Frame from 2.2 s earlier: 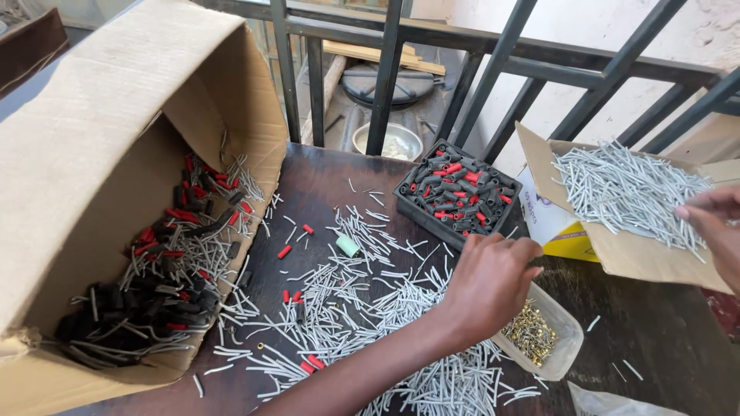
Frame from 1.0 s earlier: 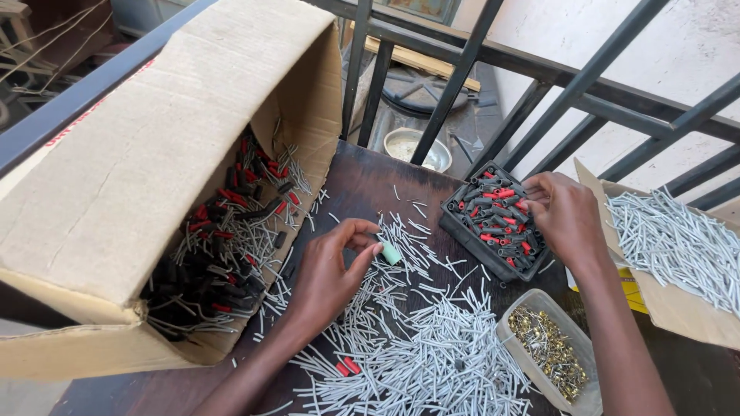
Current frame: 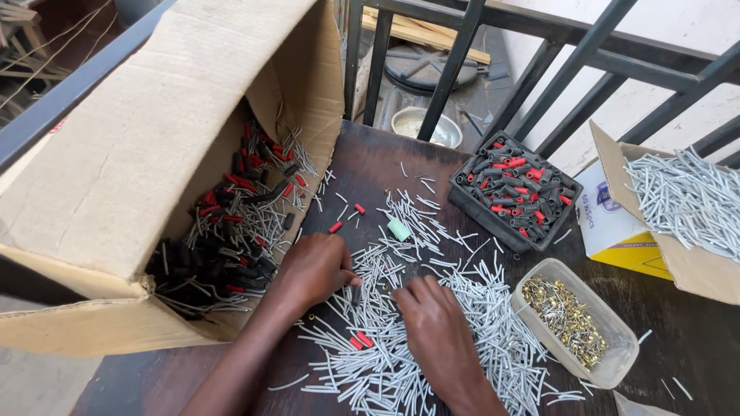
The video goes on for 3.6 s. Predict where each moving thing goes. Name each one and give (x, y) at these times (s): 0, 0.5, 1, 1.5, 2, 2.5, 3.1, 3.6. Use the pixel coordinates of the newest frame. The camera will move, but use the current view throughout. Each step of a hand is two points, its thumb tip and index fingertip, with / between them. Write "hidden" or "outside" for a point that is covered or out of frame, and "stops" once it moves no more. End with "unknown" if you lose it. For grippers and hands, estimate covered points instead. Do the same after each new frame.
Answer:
short grey wire piece: hidden hidden hidden hidden (414, 297) (515, 337) outside outside
left hand: (357, 283)/(350, 279) (374, 273)/(366, 269) (385, 264)/(365, 268) (395, 263)/(375, 268) (402, 263)/(382, 270) (437, 267)/(434, 273) (588, 293)/(584, 289) (558, 172)/(570, 152)
right hand: (409, 309)/(391, 293) (421, 307)/(414, 294) (418, 305)/(410, 301) (418, 305)/(411, 300) (433, 305)/(415, 295) (533, 349)/(509, 338) outside outside

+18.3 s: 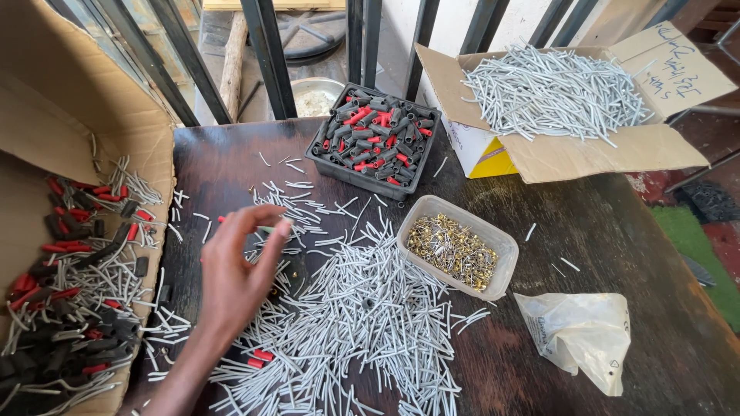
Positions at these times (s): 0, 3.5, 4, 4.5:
loose pile of grey wire pieces: (358, 318) (360, 302) (359, 304) (344, 315)
left hand: (287, 226)/(285, 212) (357, 291)/(348, 240) (350, 287)/(346, 239) (336, 283)/(344, 252)

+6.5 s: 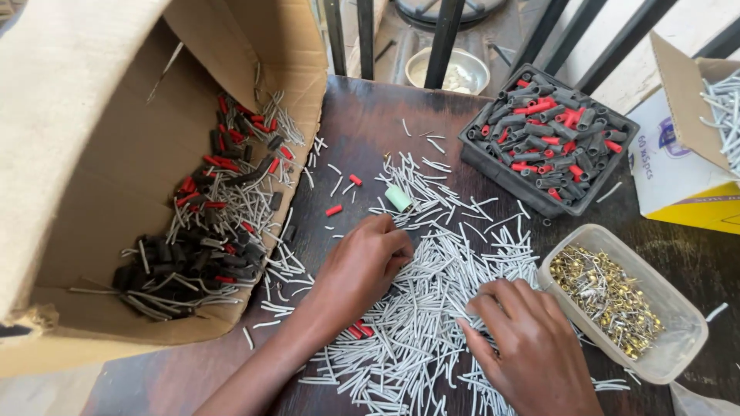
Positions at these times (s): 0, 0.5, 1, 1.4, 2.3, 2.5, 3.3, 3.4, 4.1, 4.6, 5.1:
left hand: (397, 256)/(404, 258) (400, 241)/(394, 244) (387, 239)/(383, 233) (383, 234)/(394, 227) (393, 224)/(381, 173) (378, 242)/(364, 215) (430, 302)/(418, 289) (432, 298)/(423, 293) (515, 277)/(510, 271) (733, 166)/outside outside
right hand: (461, 321)/(472, 312) (426, 313)/(436, 307) (404, 266)/(396, 267) (398, 272)/(404, 269) (470, 317)/(473, 309) (457, 326)/(457, 313) (481, 310)/(482, 299) (483, 310)/(484, 299) (648, 295)/(648, 289) (637, 307)/(632, 287) (625, 299)/(623, 290)

